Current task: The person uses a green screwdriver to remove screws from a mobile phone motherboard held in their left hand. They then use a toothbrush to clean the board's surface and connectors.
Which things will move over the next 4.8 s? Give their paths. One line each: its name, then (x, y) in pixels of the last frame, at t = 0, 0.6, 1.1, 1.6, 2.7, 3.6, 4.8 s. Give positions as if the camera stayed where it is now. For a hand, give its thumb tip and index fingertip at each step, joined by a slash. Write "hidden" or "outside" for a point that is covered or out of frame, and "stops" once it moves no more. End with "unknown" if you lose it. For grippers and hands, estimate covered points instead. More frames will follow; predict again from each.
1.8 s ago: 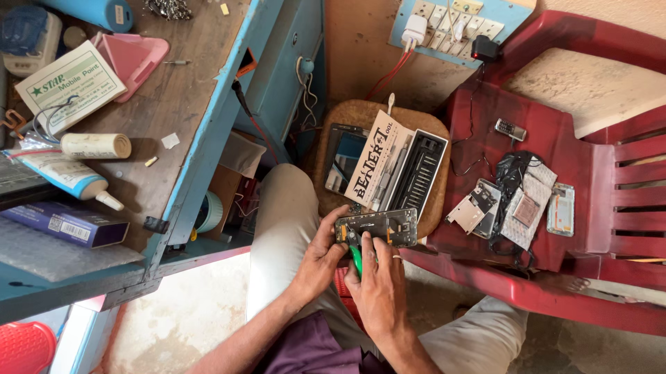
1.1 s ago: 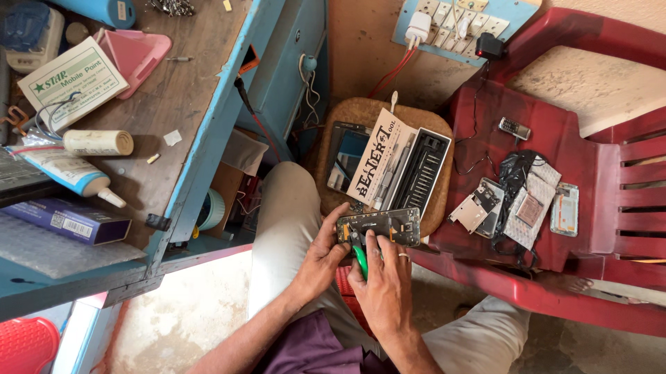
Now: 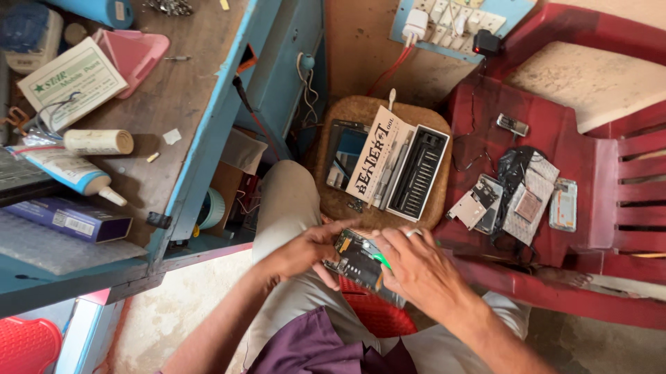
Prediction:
opened phone chassis with circuit board: (361, 266) (378, 223) (376, 223) (376, 221) (355, 277) (378, 216) (364, 274)
green-handled tool: (379, 258) (360, 259) (359, 258) (358, 258) (369, 264) (362, 261) (378, 261)
left hand: (335, 256)/(355, 220) (347, 249)/(347, 209) (347, 248)/(346, 208) (345, 248)/(345, 207) (334, 265)/(360, 230) (351, 247)/(345, 209) (337, 261)/(362, 223)
right hand: (385, 272)/(379, 234) (353, 266)/(369, 233) (356, 264)/(368, 232) (354, 263)/(368, 232) (376, 287)/(374, 242) (355, 264)/(372, 233) (387, 272)/(381, 232)

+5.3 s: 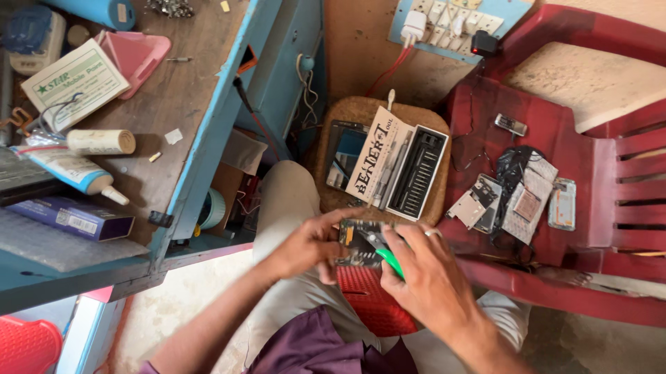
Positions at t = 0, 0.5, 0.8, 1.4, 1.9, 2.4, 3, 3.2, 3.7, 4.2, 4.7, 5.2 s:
opened phone chassis with circuit board: (362, 243) (380, 215) (380, 215) (356, 276) (368, 265) (378, 214) (379, 215) (377, 214) (378, 213) (380, 249) (360, 313) (388, 212)
green-handled tool: (386, 255) (361, 260) (362, 259) (373, 271) (395, 263) (362, 271) (362, 267) (364, 270) (362, 269) (368, 270) (374, 287) (374, 263)
left hand: (345, 253)/(359, 212) (349, 249)/(344, 204) (350, 251)/(343, 205) (333, 275)/(359, 235) (341, 268)/(363, 230) (347, 259)/(340, 205) (348, 260)/(339, 205) (349, 259)/(338, 204) (347, 260)/(337, 204) (339, 272)/(352, 214) (327, 291)/(364, 272) (359, 249)/(353, 205)
right hand: (388, 266)/(389, 229) (357, 265)/(371, 232) (358, 264)/(371, 231) (379, 284)/(375, 246) (398, 273)/(393, 237) (358, 275)/(369, 240) (358, 272)/(368, 239) (361, 273)/(371, 240) (357, 273)/(368, 238) (369, 279)/(371, 245) (386, 299)/(371, 262) (367, 265)/(383, 235)

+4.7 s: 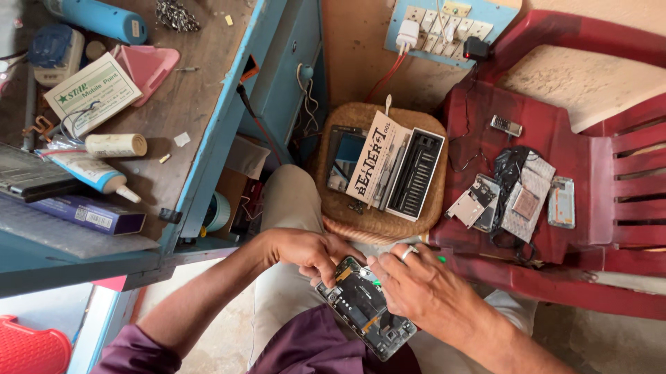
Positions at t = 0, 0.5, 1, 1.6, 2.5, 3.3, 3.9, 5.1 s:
opened phone chassis with circuit board: (364, 309) (390, 210) (385, 202) (385, 234) (386, 224) (385, 216) (361, 293) (382, 222)
green-handled tool: (377, 283) (377, 259) (368, 253) (374, 255) (379, 266) (367, 262) (378, 273) (366, 264)
left hand: (332, 287)/(368, 269) (362, 246)/(357, 204) (360, 242)/(353, 198) (349, 255)/(357, 211) (354, 251)/(359, 207) (352, 252)/(349, 202) (322, 270)/(365, 244) (350, 253)/(355, 211)
right hand: (389, 294)/(374, 257) (370, 262)/(385, 232) (365, 256)/(376, 226) (374, 262)/(378, 231) (373, 269)/(387, 238) (363, 265)/(375, 236) (386, 282)/(378, 247) (359, 269)/(376, 238)

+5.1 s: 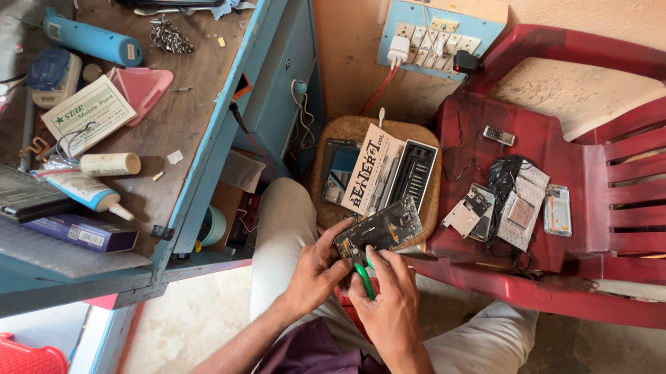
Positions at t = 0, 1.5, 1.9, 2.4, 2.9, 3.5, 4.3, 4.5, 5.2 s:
opened phone chassis with circuit board: (378, 231) (377, 252) (380, 235) (381, 238) (358, 318) (376, 253) (377, 241) (377, 254) (363, 270)
green-handled tool: (362, 273) (391, 281) (366, 279) (365, 277) (374, 288) (367, 284) (361, 279) (367, 282) (390, 287)
left hand: (347, 262)/(351, 220) (345, 265)/(355, 228) (350, 267)/(350, 223) (348, 269)/(349, 224) (324, 284)/(362, 270) (343, 268)/(353, 232) (344, 271)/(349, 230) (342, 274)/(349, 228) (342, 272)/(364, 244)
right hand: (356, 278)/(371, 247) (384, 286)/(395, 253) (360, 283)/(376, 253) (360, 278)/(371, 250) (378, 301)/(369, 267) (362, 288)/(374, 258) (356, 284)/(368, 254) (361, 285)/(368, 255) (386, 295)/(391, 259)

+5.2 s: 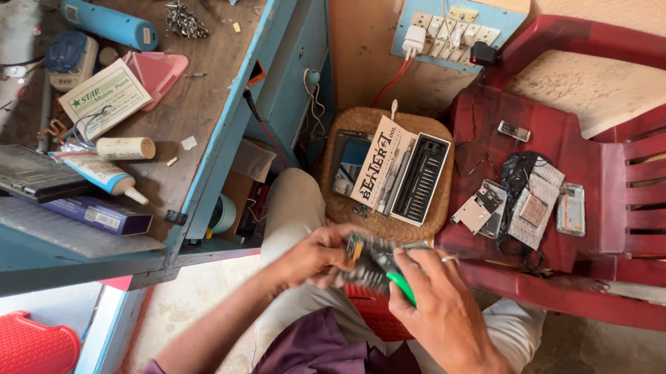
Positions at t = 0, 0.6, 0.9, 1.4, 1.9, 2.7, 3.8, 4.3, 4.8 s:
opened phone chassis with circuit board: (369, 263) (388, 223) (388, 223) (360, 275) (379, 245) (412, 186) (410, 184) (381, 264) (388, 222)
green-handled tool: (398, 280) (372, 267) (373, 265) (379, 273) (403, 254) (395, 227) (394, 226) (403, 242) (421, 240)
left hand: (349, 265)/(371, 237) (360, 253)/(360, 214) (357, 256)/(360, 215) (342, 268)/(370, 241) (364, 243)/(388, 224) (384, 217)/(386, 178) (382, 216)/(381, 176) (354, 234)/(392, 223) (370, 226)/(387, 195)
right hand: (393, 288)/(398, 252) (366, 270)/(381, 241) (366, 268)/(380, 238) (379, 282)/(380, 253) (401, 259)/(406, 229) (389, 228)/(403, 202) (389, 227)/(399, 201) (410, 249)/(401, 220) (416, 242)/(424, 214)

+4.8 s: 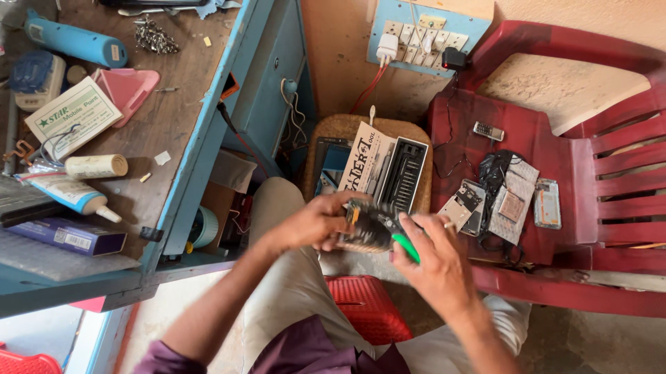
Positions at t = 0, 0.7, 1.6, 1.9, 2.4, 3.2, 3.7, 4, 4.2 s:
opened phone chassis with circuit board: (370, 225) (379, 190) (355, 246) (356, 299) (383, 200) (378, 181) (373, 185) (375, 186) (378, 186)
green-handled tool: (402, 242) (365, 242) (375, 247) (383, 264) (395, 244) (366, 237) stops
left hand: (352, 230)/(368, 199) (355, 228)/(347, 188) (339, 244)/(365, 218) (336, 259)/(370, 255) (358, 226)/(356, 190) (365, 228)/(342, 188) (363, 231)/(339, 190) (363, 235)/(342, 192) (363, 236)/(345, 189)
right hand: (397, 244)/(403, 216) (361, 243)/(374, 217) (377, 253)/(376, 225) (396, 276)/(377, 242) (388, 247)/(399, 220) (360, 239)/(371, 213) stops

